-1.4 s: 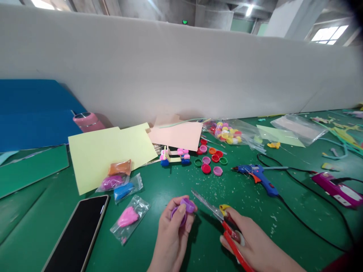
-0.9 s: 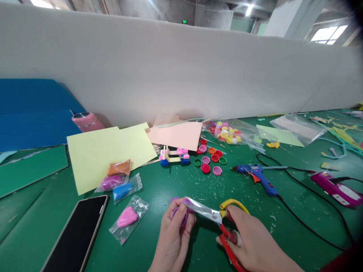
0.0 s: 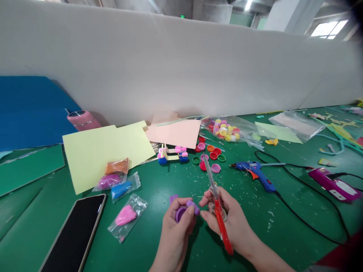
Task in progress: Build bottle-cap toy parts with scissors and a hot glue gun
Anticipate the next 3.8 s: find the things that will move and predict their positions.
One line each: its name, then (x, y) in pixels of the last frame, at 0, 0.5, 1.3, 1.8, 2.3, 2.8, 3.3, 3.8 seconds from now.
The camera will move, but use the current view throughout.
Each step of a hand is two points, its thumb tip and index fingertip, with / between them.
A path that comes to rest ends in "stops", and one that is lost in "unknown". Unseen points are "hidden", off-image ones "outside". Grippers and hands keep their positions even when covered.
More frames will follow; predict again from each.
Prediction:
scissors with red and yellow handles: (216, 198) (210, 207) (215, 192) (219, 203) (221, 216) (219, 216) (218, 218) (220, 213)
purple bottle cap: (193, 208) (193, 207) (189, 208) (190, 204) (188, 201) (186, 199) (186, 200) (189, 202)
left hand: (195, 205)/(193, 204) (197, 208)/(193, 204) (191, 206)/(189, 202) (185, 201)/(193, 197) (183, 198)/(192, 194) (185, 199)/(191, 194) (184, 200)/(191, 195) (187, 200)/(193, 198)
right hand: (200, 214)/(205, 201) (200, 219)/(205, 210) (204, 200)/(207, 195) (216, 216)/(221, 212) (223, 234)/(228, 220) (220, 230)/(226, 223) (215, 232)/(223, 227) (217, 228)/(226, 222)

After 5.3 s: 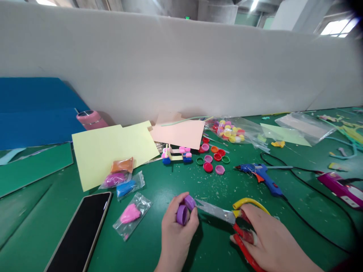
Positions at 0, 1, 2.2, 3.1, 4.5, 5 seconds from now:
right hand: (237, 232)/(242, 225) (226, 235)/(236, 233) (229, 226)/(239, 228) (226, 231)/(235, 229) (227, 239)/(237, 240) (228, 232)/(236, 226)

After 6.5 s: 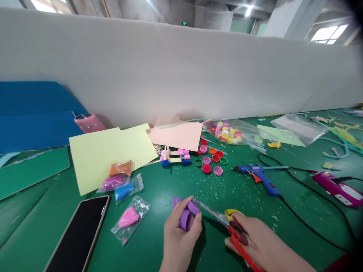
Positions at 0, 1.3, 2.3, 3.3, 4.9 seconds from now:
scissors with red and yellow handles: (228, 223) (230, 197) stops
purple bottle cap: (193, 209) (205, 211) (199, 216) (200, 215) (204, 194)
purple bottle cap: (187, 220) (193, 227) (189, 223) (192, 223) (191, 217)
left hand: (200, 212)/(194, 200) (193, 204)/(199, 219) (209, 215)/(204, 225) (209, 225)/(202, 209) (201, 209)/(201, 204)
right hand: (227, 242)/(236, 241) (202, 222)/(197, 202) (209, 217)/(206, 220) (208, 214)/(209, 225) (202, 201)/(198, 187)

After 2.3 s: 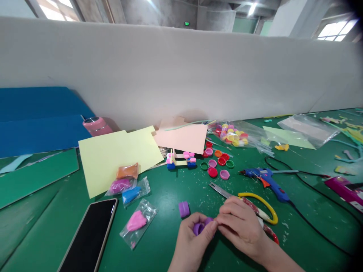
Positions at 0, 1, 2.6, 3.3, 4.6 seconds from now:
purple bottle cap: (209, 223) (209, 221) (212, 199) (210, 201) (210, 201)
purple bottle cap: (198, 229) (200, 229) (199, 223) (212, 210) (212, 221)
left hand: (218, 222)/(213, 231) (218, 231)/(210, 214) (210, 216)/(209, 209) unknown
right hand: (219, 223)/(216, 227) (217, 221)/(218, 232) (210, 206)/(205, 192) (215, 219)/(210, 200) (214, 236)/(207, 210)

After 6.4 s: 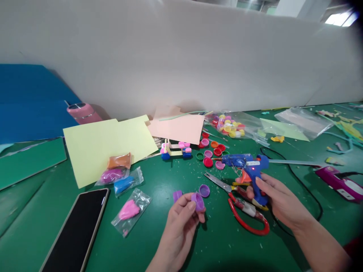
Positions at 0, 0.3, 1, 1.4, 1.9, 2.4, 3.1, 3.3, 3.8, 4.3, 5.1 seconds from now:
blue hot glue gun: (251, 166) (243, 174) (244, 198) (244, 199) (243, 197) (243, 194) stops
left hand: (195, 201)/(199, 200) (195, 202)/(199, 199) (191, 200)/(196, 195) (192, 201)/(196, 196) (192, 200)/(197, 195) (192, 200)/(198, 195) (191, 200)/(197, 196) (191, 201)/(198, 197) (191, 200)/(197, 197) (189, 199)/(194, 195) (189, 198)/(194, 194)
right hand: (254, 178)/(248, 184) (247, 188)/(243, 195) (250, 218)/(256, 234) (250, 220)/(251, 231) (248, 218)/(249, 227) (247, 213)/(246, 219) (249, 211)/(242, 213) (248, 211)/(241, 212) (248, 211)/(245, 215) (249, 209)/(245, 214) (250, 210)/(249, 220)

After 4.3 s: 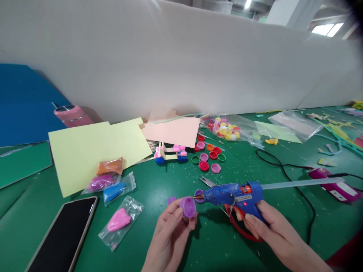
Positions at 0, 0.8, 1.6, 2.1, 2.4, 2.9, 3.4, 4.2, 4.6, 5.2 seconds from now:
blue hot glue gun: (238, 196) (239, 198) (241, 202) (241, 206) (241, 207) (241, 203) (242, 207) (242, 206) (240, 206) (238, 204)
right hand: (246, 216)/(241, 221) (246, 217)/(246, 227) (248, 223)/(254, 237) (249, 227)/(254, 240) (247, 228)/(250, 240) (249, 227)/(255, 240) (248, 229)/(252, 241) (248, 227)/(254, 239) (245, 226)/(249, 238) (244, 224)/(241, 232)

